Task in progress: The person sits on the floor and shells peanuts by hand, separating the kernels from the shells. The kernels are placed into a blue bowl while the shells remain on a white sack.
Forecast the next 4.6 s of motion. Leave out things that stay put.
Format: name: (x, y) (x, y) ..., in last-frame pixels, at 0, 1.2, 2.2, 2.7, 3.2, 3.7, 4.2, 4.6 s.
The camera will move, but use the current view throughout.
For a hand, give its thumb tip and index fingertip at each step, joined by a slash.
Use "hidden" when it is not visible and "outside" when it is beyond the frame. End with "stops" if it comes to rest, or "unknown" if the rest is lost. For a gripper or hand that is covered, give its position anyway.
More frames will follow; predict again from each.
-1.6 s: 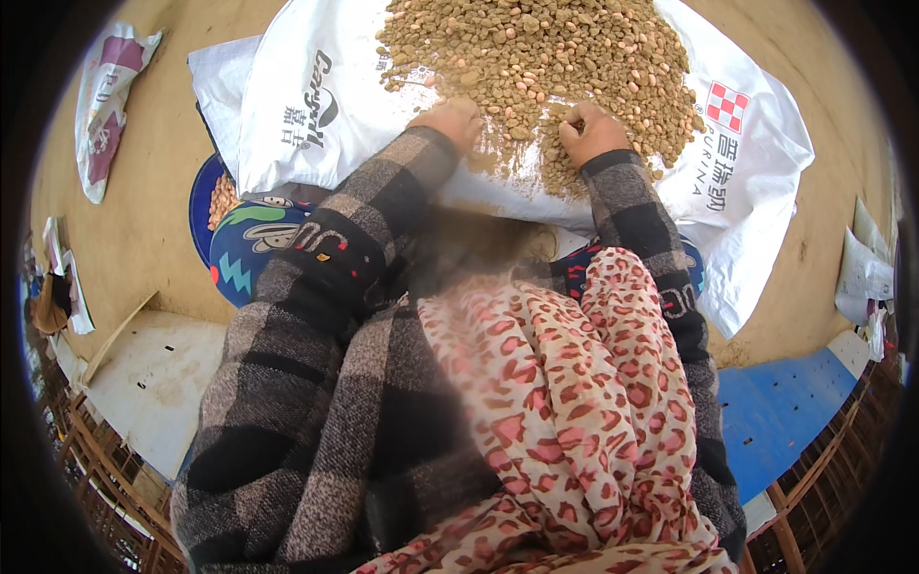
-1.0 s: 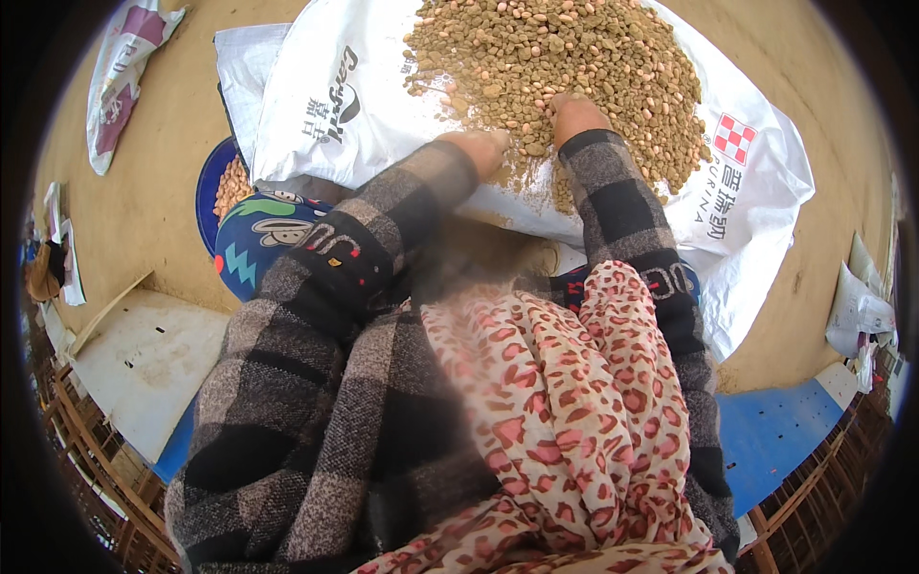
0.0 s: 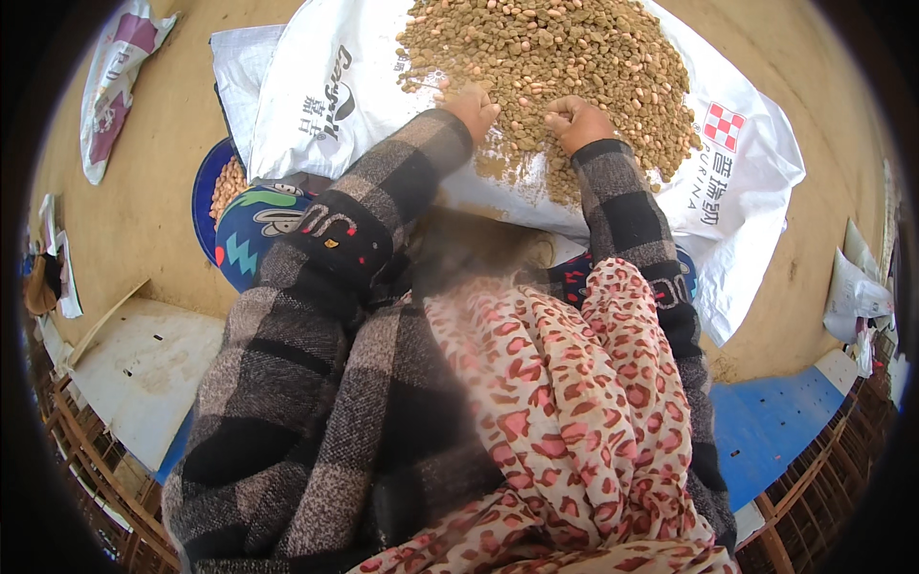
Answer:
left hand: (490, 108)/(481, 111) (526, 84)/(520, 93) (469, 82)/(473, 90) (448, 85)/(436, 80) (441, 80)/(442, 87) (448, 78)/(439, 83) (471, 101)/(452, 95) (474, 100)/(465, 106)
right hand: (543, 115)/(546, 108) (563, 103)/(571, 101) (558, 144)/(564, 127) (520, 138)/(524, 131) (532, 159)/(537, 152) (522, 155)/(523, 147) (534, 168)/(533, 160) (534, 144)/(541, 143)

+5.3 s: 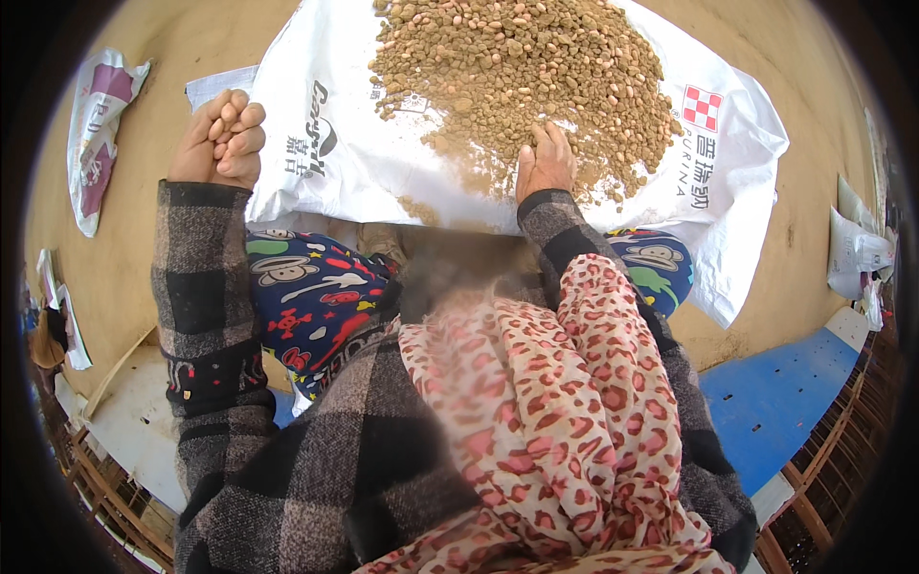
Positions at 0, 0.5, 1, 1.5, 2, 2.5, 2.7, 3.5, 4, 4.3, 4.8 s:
handful of peanut kernels: (225, 123) (214, 242) hidden hidden hidden hidden hidden hidden hidden hidden hidden
left hand: (230, 101)/(232, 120) (200, 230)/(202, 236) (155, 141)/(158, 134) (317, 73)/(328, 66) (380, 104)/(387, 97) (499, 102)/(503, 88) (505, 110)/(507, 98) (430, 106)/(432, 114) (481, 156)/(471, 148) (447, 117)/(455, 125) (393, 79)/(398, 79)
right hand: (524, 148)/(537, 124) (454, 163)/(451, 140) (483, 206)/(472, 178) (524, 178)/(503, 160) (518, 170)/(506, 157) (485, 215)/(488, 205) (534, 148)/(537, 150) (499, 142)/(500, 139) (500, 151)/(502, 140) (477, 133)/(484, 127) (473, 141)/(448, 127)

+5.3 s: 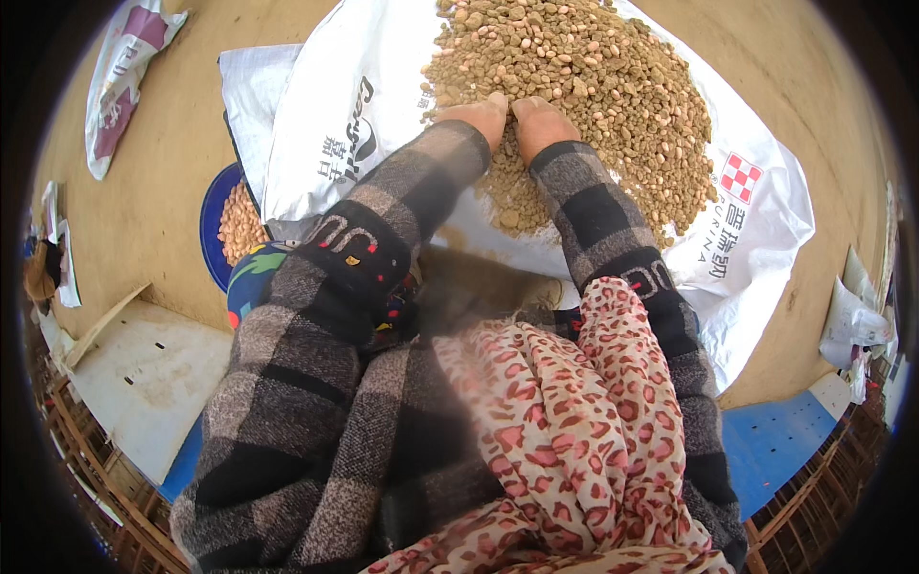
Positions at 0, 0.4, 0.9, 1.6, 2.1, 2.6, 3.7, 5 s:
left hand: (489, 117)/(480, 115) (482, 117)/(479, 121) (498, 109)/(497, 106) (520, 117)/(528, 121) (475, 109)/(483, 117) (518, 170)/(513, 165) (539, 146)/(528, 141) (523, 140)/(524, 145)
right hand: (523, 122)/(520, 114) (528, 151)/(530, 143) (520, 168)/(529, 166) (538, 146)/(546, 139) (574, 146)/(575, 117) (557, 199)/(550, 166) (575, 166)/(581, 163) (583, 173)/(582, 164)

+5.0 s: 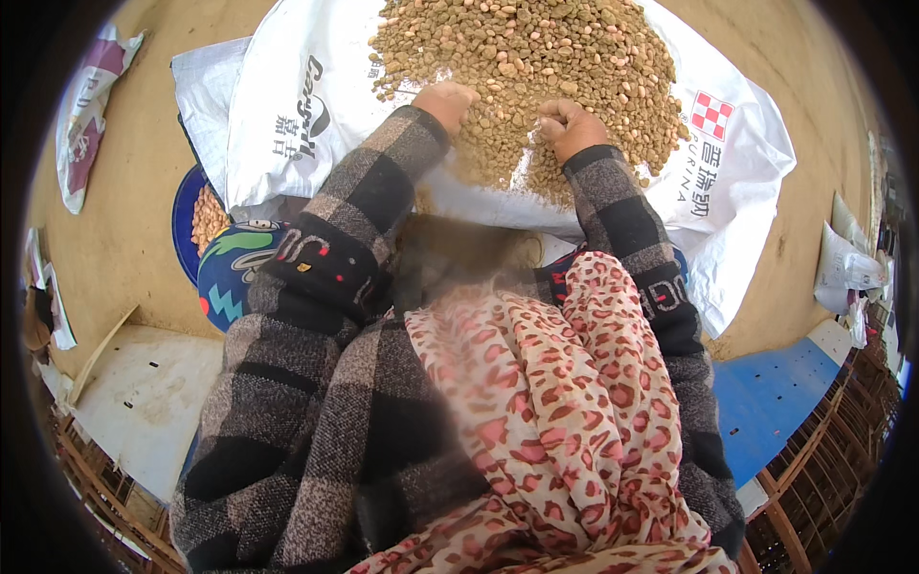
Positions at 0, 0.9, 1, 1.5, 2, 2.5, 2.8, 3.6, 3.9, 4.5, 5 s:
handful of peanut kernels: hidden (444, 111) (444, 110) (452, 114) hidden hidden hidden (450, 122) (320, 79) (209, 210) hidden
left hand: (471, 93)/(473, 98) (449, 82)/(455, 94) (441, 81)/(452, 94) (444, 74)/(466, 90) (484, 110)/(484, 110) (468, 109)/(462, 105) (459, 108)/(459, 106) (449, 92)/(467, 95) (310, 42)/(337, 40) (176, 200)/(189, 193) (445, 91)/(472, 107)
right hand: (542, 121)/(540, 111) (498, 90)/(499, 81) (498, 93)/(500, 83) (495, 95)/(499, 87) (519, 104)/(517, 95) (509, 96)/(507, 87) (515, 92)/(529, 96) (566, 135)/(581, 120) (586, 148)/(590, 132) (565, 146)/(568, 142) (495, 108)/(498, 93)

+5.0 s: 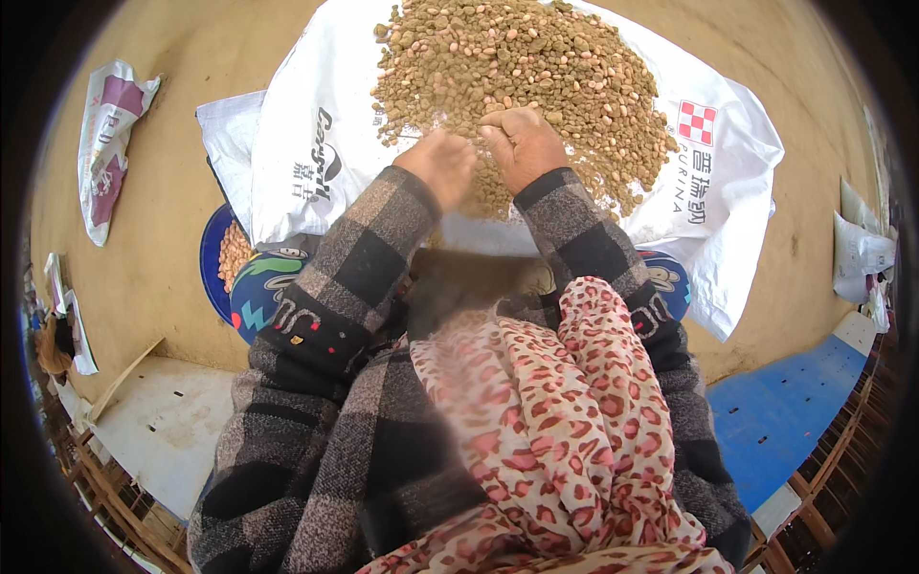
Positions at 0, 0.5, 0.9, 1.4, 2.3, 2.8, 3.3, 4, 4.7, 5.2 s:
left hand: (438, 126)/(464, 139) (441, 134)/(448, 132) (465, 132)/(460, 125) (471, 227)/(473, 217) (440, 167)/(433, 164) (470, 169)/(457, 160) (486, 174)/(472, 169) (495, 160)/(491, 166) (485, 147)/(501, 160) (518, 176)/(509, 173)
right hand: (483, 139)/(485, 124) (495, 171)/(482, 149) (479, 155)/(470, 129) (486, 242)/(473, 231) (514, 177)/(506, 141) (521, 171)/(520, 156) (533, 184)/(531, 175) (552, 181)/(557, 175) (528, 158)/(531, 147) (540, 184)/(552, 183)

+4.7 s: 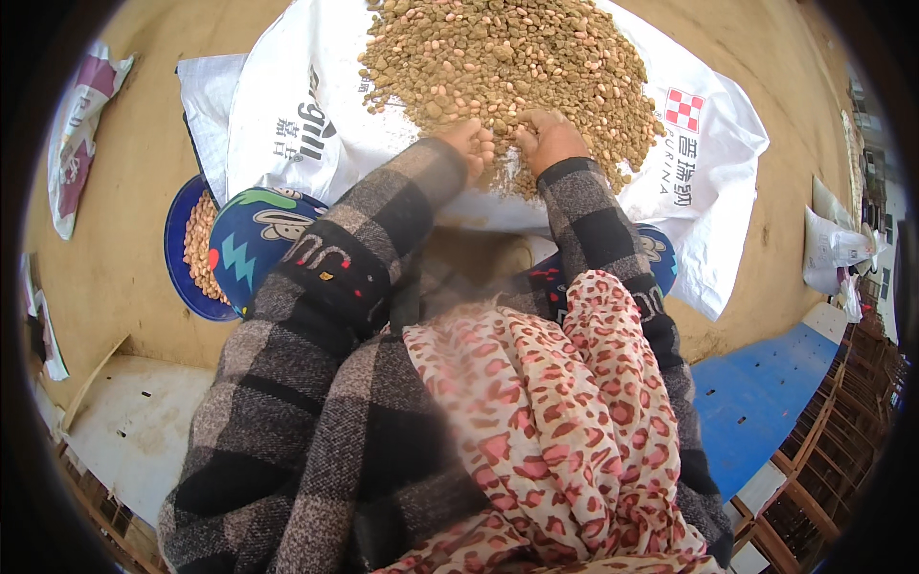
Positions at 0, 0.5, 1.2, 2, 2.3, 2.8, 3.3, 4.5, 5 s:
handful of peanut kernels: (478, 146) hidden hidden (457, 134) (450, 132) (444, 124) (449, 125) (426, 106) (432, 106)
left hand: (472, 116)/(487, 132) (505, 151)/(495, 146) (501, 141)/(492, 145) (448, 107)/(462, 122) (436, 103)/(452, 119) (422, 96)/(446, 107) (424, 99)/(445, 107) (401, 79)/(427, 87) (420, 74)/(438, 83)
right hand: (518, 133)/(521, 120) (527, 160)/(539, 159) (522, 104)/(529, 99) (486, 109)/(489, 95) (493, 119)/(497, 108) (479, 116)/(483, 90) (499, 110)/(498, 100) (474, 95)/(474, 85) (498, 96)/(492, 86)

